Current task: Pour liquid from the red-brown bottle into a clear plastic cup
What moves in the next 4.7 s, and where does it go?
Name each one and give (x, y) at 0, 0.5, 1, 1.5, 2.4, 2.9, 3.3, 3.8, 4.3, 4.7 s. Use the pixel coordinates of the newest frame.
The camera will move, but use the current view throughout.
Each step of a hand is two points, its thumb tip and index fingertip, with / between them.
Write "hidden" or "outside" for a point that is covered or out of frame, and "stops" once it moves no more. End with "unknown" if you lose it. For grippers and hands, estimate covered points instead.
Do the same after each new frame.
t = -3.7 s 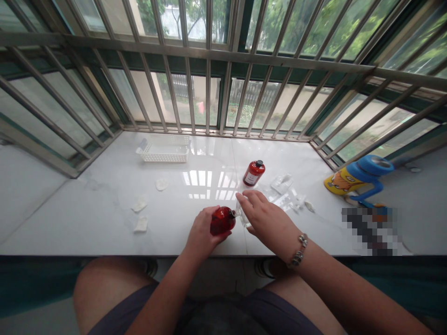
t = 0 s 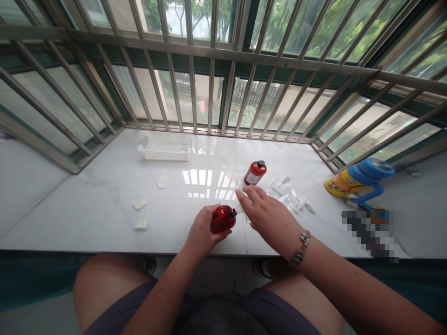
right hand: (252, 209)/(237, 193) (252, 206)/(237, 191) (252, 204)/(237, 191) (250, 204)/(237, 191) (248, 202)/(234, 190) (246, 203)/(234, 191) (245, 202)/(232, 191) (242, 202)/(230, 191) stops

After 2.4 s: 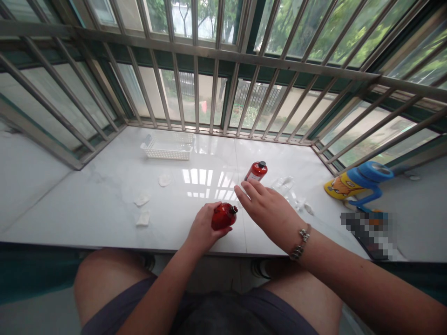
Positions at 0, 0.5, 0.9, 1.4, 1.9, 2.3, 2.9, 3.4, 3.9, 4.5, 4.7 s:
red-brown bottle: (223, 216) (223, 215) (223, 216) (223, 216) (222, 216) (223, 215) (223, 216) (221, 216) (215, 216) stops
clear plastic cup: hidden hidden hidden hidden hidden hidden hidden (246, 210) (255, 217) stops
left hand: (229, 228)/(222, 204) (228, 228)/(221, 204) (229, 228)/(221, 204) (229, 228)/(221, 204) (228, 228)/(221, 204) (228, 228)/(220, 204) (229, 228)/(221, 204) (228, 228)/(219, 204) (222, 226)/(211, 204) stops
right hand: (249, 201)/(235, 189) (247, 202)/(235, 190) (246, 201)/(234, 190) (243, 201)/(232, 189) (242, 201)/(231, 189) (243, 200)/(231, 188) (242, 201)/(230, 190) (247, 217)/(242, 192) (246, 224)/(260, 202) (304, 210)/(295, 202) (301, 207)/(293, 204)

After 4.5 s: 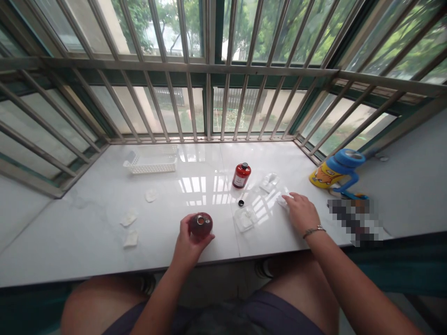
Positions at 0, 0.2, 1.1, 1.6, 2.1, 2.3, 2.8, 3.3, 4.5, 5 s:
red-brown bottle: (200, 226) (201, 226) (202, 226) (202, 226) (202, 226) (202, 226) (202, 226) (202, 226) (203, 225) (212, 225)
clear plastic cup: (244, 221) (244, 221) (246, 220) (245, 220) (245, 220) (246, 220) (246, 220) (245, 220) (279, 203) (279, 203)
clear plastic lid: (283, 199) (283, 201) (261, 211) (251, 214) (250, 216) (250, 217) (249, 216) (248, 216) (281, 200) (281, 200)
left hand: (211, 235)/(195, 216) (211, 234)/(196, 215) (246, 253)/(253, 225) (241, 251)/(249, 224) (241, 249)/(249, 225) (241, 249)/(249, 225) (241, 249)/(250, 224) (241, 249)/(250, 225) (212, 250)/(212, 223) (220, 251)/(221, 224)
right hand: (292, 206)/(283, 198) (289, 203)/(281, 200) (260, 218)/(260, 211) (250, 220)/(256, 204) (257, 231)/(265, 209) (258, 230)/(266, 213) (253, 223)/(261, 208) (249, 215)/(259, 212) (241, 208)/(244, 201) (236, 216)/(243, 209)

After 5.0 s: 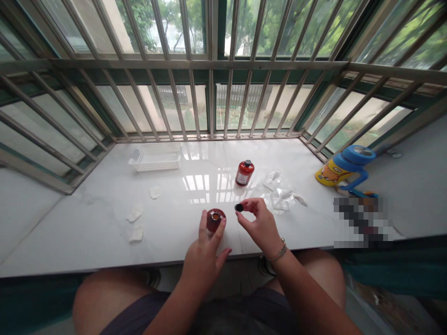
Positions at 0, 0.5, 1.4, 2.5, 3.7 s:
small black bottle cap: (239, 207) (233, 229) (232, 241) (229, 250) (215, 215)
right hand: (239, 213)/(245, 206) (230, 234)/(241, 226) (226, 245)/(230, 240) (219, 256)/(226, 250) (214, 222)/(214, 219)

